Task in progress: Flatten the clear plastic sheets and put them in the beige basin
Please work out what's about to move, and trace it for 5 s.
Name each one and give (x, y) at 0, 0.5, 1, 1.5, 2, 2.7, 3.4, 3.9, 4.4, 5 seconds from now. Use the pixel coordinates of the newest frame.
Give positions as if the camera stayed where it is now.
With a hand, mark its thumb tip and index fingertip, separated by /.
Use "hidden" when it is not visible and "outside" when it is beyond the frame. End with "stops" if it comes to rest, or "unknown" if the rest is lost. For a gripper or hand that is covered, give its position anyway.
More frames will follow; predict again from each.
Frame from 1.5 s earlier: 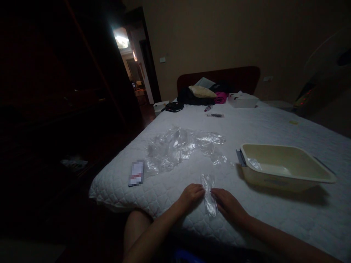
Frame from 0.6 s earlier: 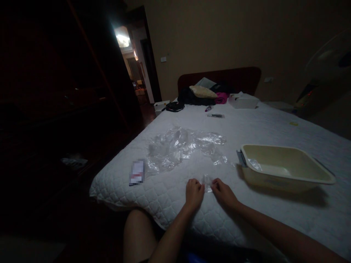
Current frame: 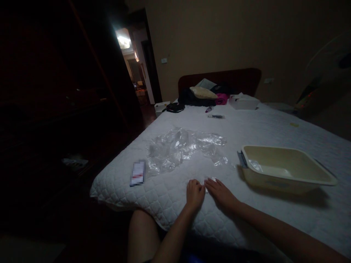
folded clear plastic sheet: (208, 186) (206, 187) (208, 188) (207, 183) (207, 183) (260, 155) (258, 163) (255, 162) (251, 160) (254, 164)
left hand: (203, 186)/(203, 190) (202, 188)/(202, 186) (202, 192)/(208, 186) (206, 184)/(203, 182) (203, 183)/(202, 183) (203, 182)/(205, 185) (201, 180)/(206, 184) (201, 179)/(205, 184) (199, 178)/(203, 183) (197, 180)/(202, 184)
right hand: (213, 192)/(203, 185) (214, 198)/(208, 183) (215, 194)/(207, 184) (210, 178)/(208, 179) (208, 178)/(211, 182) (262, 150)/(264, 152) (257, 160)/(259, 156) unknown

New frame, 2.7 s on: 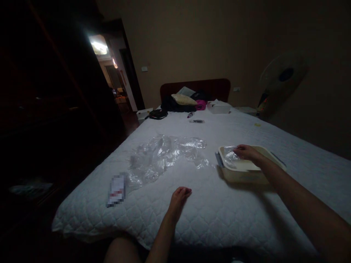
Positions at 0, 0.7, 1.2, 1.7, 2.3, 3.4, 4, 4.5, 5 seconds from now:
folded clear plastic sheet: (231, 155) (232, 162) (229, 161) (226, 160) (228, 163) stops
crinkled clear plastic sheet: (200, 161) (200, 161) (200, 161) (200, 161) (201, 160) (188, 196) (189, 202) (192, 200) (191, 196)
left hand: (185, 188)/(188, 190) (183, 186)/(188, 189) (183, 185)/(188, 189) (181, 185)/(186, 189) (180, 187)/(185, 190) (175, 183)/(181, 181) (182, 187)/(183, 184) (178, 186)/(182, 185) (177, 185)/(183, 183)
right hand: (232, 150)/(235, 151) (231, 159)/(233, 155) unknown

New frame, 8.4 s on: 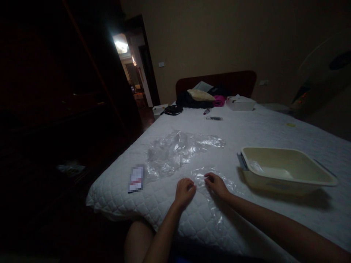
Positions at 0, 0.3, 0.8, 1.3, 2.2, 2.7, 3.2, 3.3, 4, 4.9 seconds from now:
left hand: (195, 187)/(195, 186) (195, 187)/(195, 185) (195, 187)/(197, 186) (201, 200)/(206, 194) (202, 201)/(207, 193) (203, 201)/(206, 194) (203, 202)/(207, 194) (203, 201)/(207, 195) (203, 202)/(207, 198) (203, 201)/(206, 198)
right hand: (206, 180)/(204, 178) (208, 183)/(203, 179) (208, 187)/(202, 183) (224, 232)/(217, 221) (212, 185)/(209, 186) (209, 180)/(206, 180) (207, 179)/(204, 178) stops

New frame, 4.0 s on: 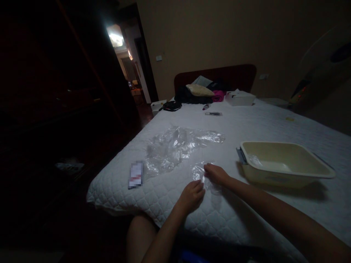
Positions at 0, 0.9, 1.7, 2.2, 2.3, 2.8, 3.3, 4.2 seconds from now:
left hand: (203, 196)/(207, 192) (203, 195)/(205, 192) (206, 198)/(211, 193) (208, 200)/(213, 193) stops
right hand: (207, 174)/(206, 173) (205, 173)/(204, 174) (227, 193)/(219, 188) (235, 210)/(221, 202) (237, 217)/(222, 207) (228, 201)/(222, 199) (235, 219)/(227, 210) (219, 181)/(216, 180)

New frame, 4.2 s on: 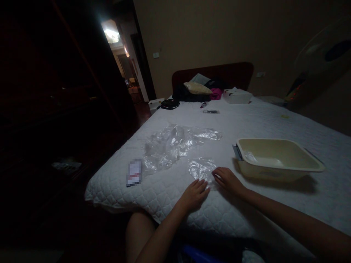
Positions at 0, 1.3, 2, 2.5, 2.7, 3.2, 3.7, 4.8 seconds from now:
left hand: (205, 196)/(211, 190) (205, 195)/(209, 190) (206, 196)/(210, 187) (208, 197)/(213, 187) (208, 198)/(213, 187) (208, 198)/(213, 188) (209, 198)/(213, 187) (240, 197)/(238, 195)
right hand: (216, 177)/(213, 176) (211, 174)/(207, 173) (231, 196)/(223, 195) (222, 191)/(218, 190) (216, 182)/(214, 182) (210, 176)/(209, 170) (209, 173)/(208, 173) (242, 180)/(238, 177)

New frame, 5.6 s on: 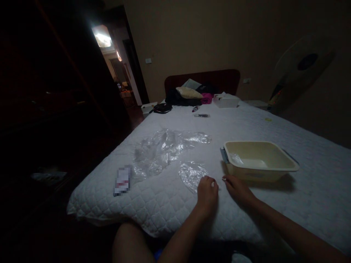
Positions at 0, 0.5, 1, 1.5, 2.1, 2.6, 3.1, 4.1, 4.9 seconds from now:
left hand: (215, 183)/(216, 183) (200, 177)/(202, 177) (201, 177)/(201, 178) (200, 178)/(201, 179) (201, 188)/(203, 188) (183, 175)/(183, 173) (185, 171)/(185, 170) (187, 172)/(186, 171) (183, 173)/(184, 177)
right hand: (226, 182)/(222, 178) (212, 180)/(208, 173) (212, 179)/(215, 184) (212, 182)/(216, 184) (212, 182)/(210, 183) (216, 175)/(214, 174) (211, 172)/(211, 173) (213, 174)/(211, 175) (212, 170)/(211, 171)

